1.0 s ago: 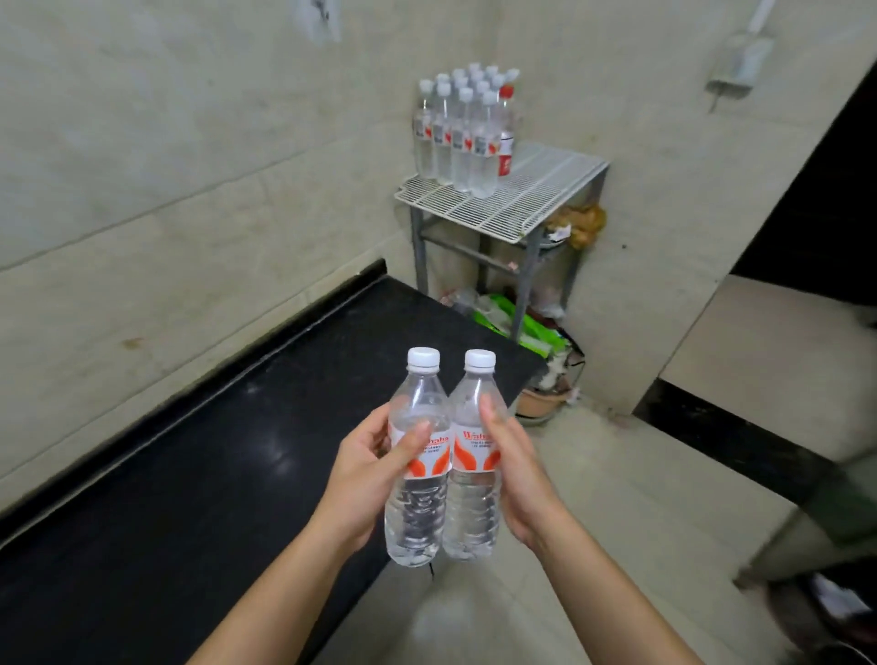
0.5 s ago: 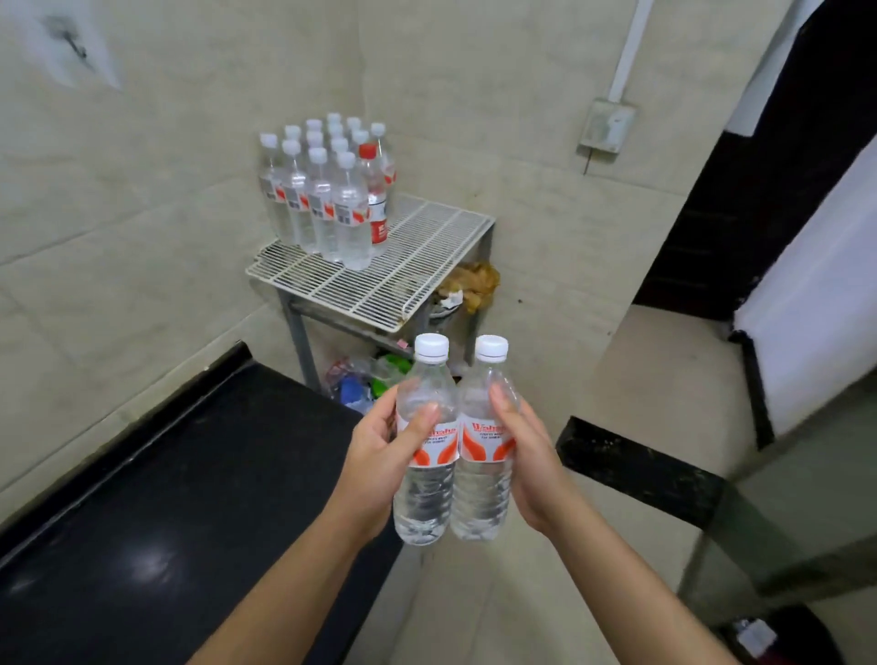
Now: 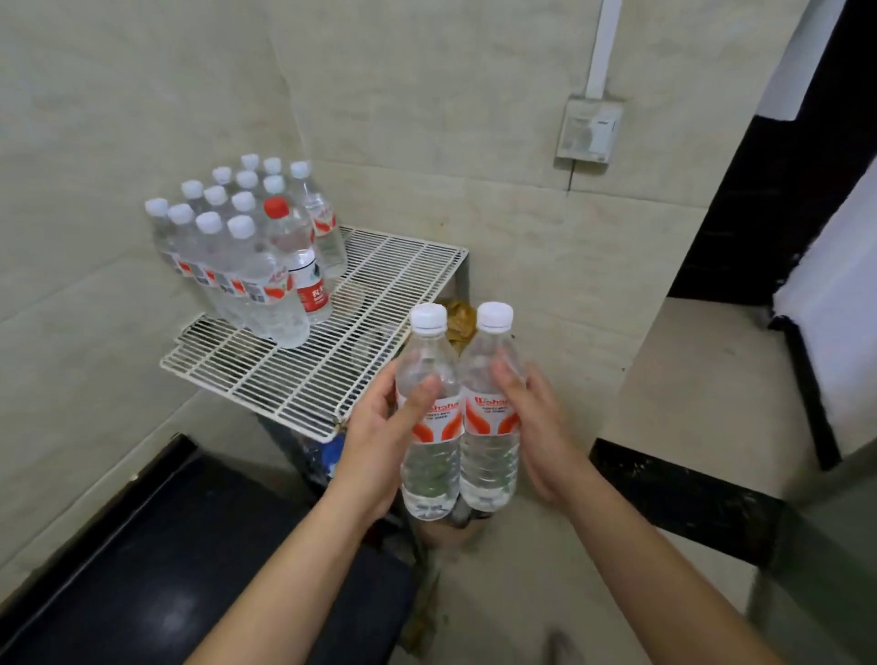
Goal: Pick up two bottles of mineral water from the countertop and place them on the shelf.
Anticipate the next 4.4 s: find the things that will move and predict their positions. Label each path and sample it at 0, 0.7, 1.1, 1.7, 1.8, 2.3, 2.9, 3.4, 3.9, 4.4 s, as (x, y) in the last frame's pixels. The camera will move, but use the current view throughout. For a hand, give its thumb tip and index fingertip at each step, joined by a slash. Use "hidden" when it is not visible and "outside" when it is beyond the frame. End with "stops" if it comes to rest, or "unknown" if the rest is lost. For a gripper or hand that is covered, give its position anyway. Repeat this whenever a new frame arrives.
white-capped water bottle: (430, 415) (435, 244) (364, 247) (385, 227) (384, 227) (373, 234) (335, 223) (331, 226) stops
white-capped water bottle: (491, 410) (466, 233) (395, 227) (395, 213) (393, 212) (388, 213) (382, 212) (355, 212) stops
left hand: (436, 383)/(433, 355) (437, 213)/(412, 218) (371, 220)/(339, 229) (363, 209)/(357, 189) (359, 208)/(352, 186) (350, 202)/(318, 192) (316, 183)/(295, 181) (309, 200)/(290, 178) (306, 198)/(285, 178) (304, 201)/(282, 181)
right hand: (490, 366)/(479, 360) (441, 197)/(445, 196) (372, 195)/(373, 189) (370, 185)/(350, 175) (367, 185)/(352, 173) (362, 179)/(352, 175) (358, 167)/(348, 158) (337, 201)/(311, 164) (318, 180)/(311, 179) (330, 188)/(320, 185)

